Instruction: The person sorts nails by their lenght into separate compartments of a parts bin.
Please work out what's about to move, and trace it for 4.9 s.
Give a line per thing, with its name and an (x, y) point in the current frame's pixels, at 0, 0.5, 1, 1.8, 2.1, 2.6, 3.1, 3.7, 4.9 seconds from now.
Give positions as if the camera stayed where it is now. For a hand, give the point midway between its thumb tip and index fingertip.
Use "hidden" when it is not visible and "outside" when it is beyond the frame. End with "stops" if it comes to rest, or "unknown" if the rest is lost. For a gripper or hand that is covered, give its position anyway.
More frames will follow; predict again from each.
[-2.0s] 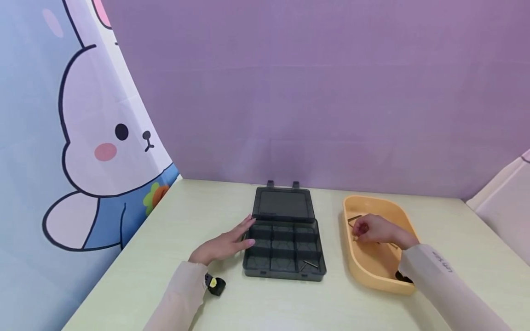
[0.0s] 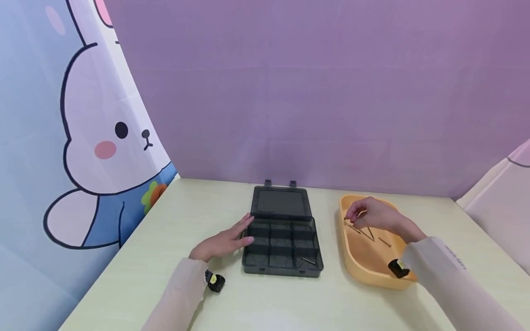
short silver nail: (348, 221) (333, 227) (315, 243) (308, 251) (307, 253) (312, 264) stops
right hand: (350, 225) (335, 227) (316, 242) (310, 249) (310, 251) (309, 253) (311, 250) (323, 236) (364, 224)

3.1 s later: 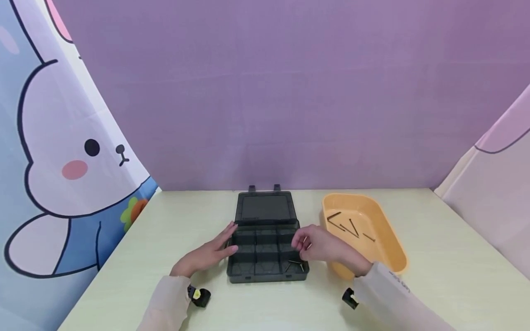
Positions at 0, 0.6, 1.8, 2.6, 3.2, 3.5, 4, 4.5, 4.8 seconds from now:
long dark nail: (354, 227) (354, 227) (354, 227) (354, 227) (354, 227) (354, 227) (351, 228) (344, 233) (344, 233)
right hand: (297, 253) (308, 238) (347, 222) (357, 220) (361, 232) (363, 233) (357, 234) (354, 233) (359, 233)

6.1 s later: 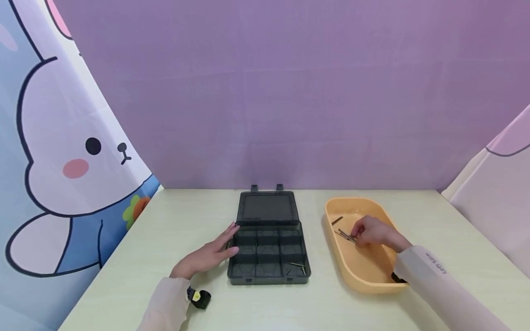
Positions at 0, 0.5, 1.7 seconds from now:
right hand: (355, 243) (355, 243) (351, 233)

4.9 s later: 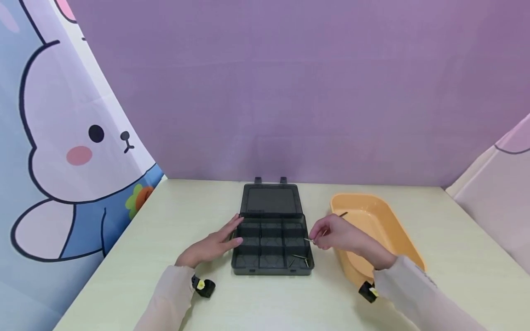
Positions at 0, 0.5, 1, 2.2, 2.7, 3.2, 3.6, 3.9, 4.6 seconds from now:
short silver nail: (309, 239) (299, 249) (303, 263) stops
right hand: (313, 242) (304, 251) (302, 252) (337, 218) (345, 221) (346, 229) (346, 233) (347, 231) (347, 226)

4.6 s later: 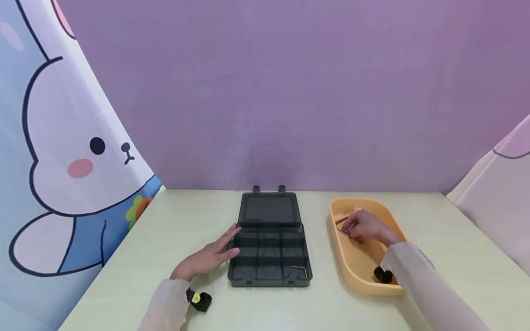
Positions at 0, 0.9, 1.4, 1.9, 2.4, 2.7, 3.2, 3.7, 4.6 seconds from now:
long silver nail: (349, 233) (348, 228) (348, 224) (340, 225) (318, 233) (306, 238) (297, 241) (290, 253) (290, 253)
right hand: (347, 234) (342, 225) (340, 218) (330, 219) (309, 228) (298, 233) (291, 237) (294, 240) (340, 229)

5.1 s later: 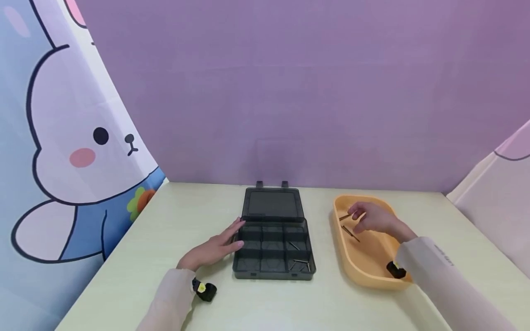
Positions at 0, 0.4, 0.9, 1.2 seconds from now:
right hand: (350, 224) (348, 233) stops

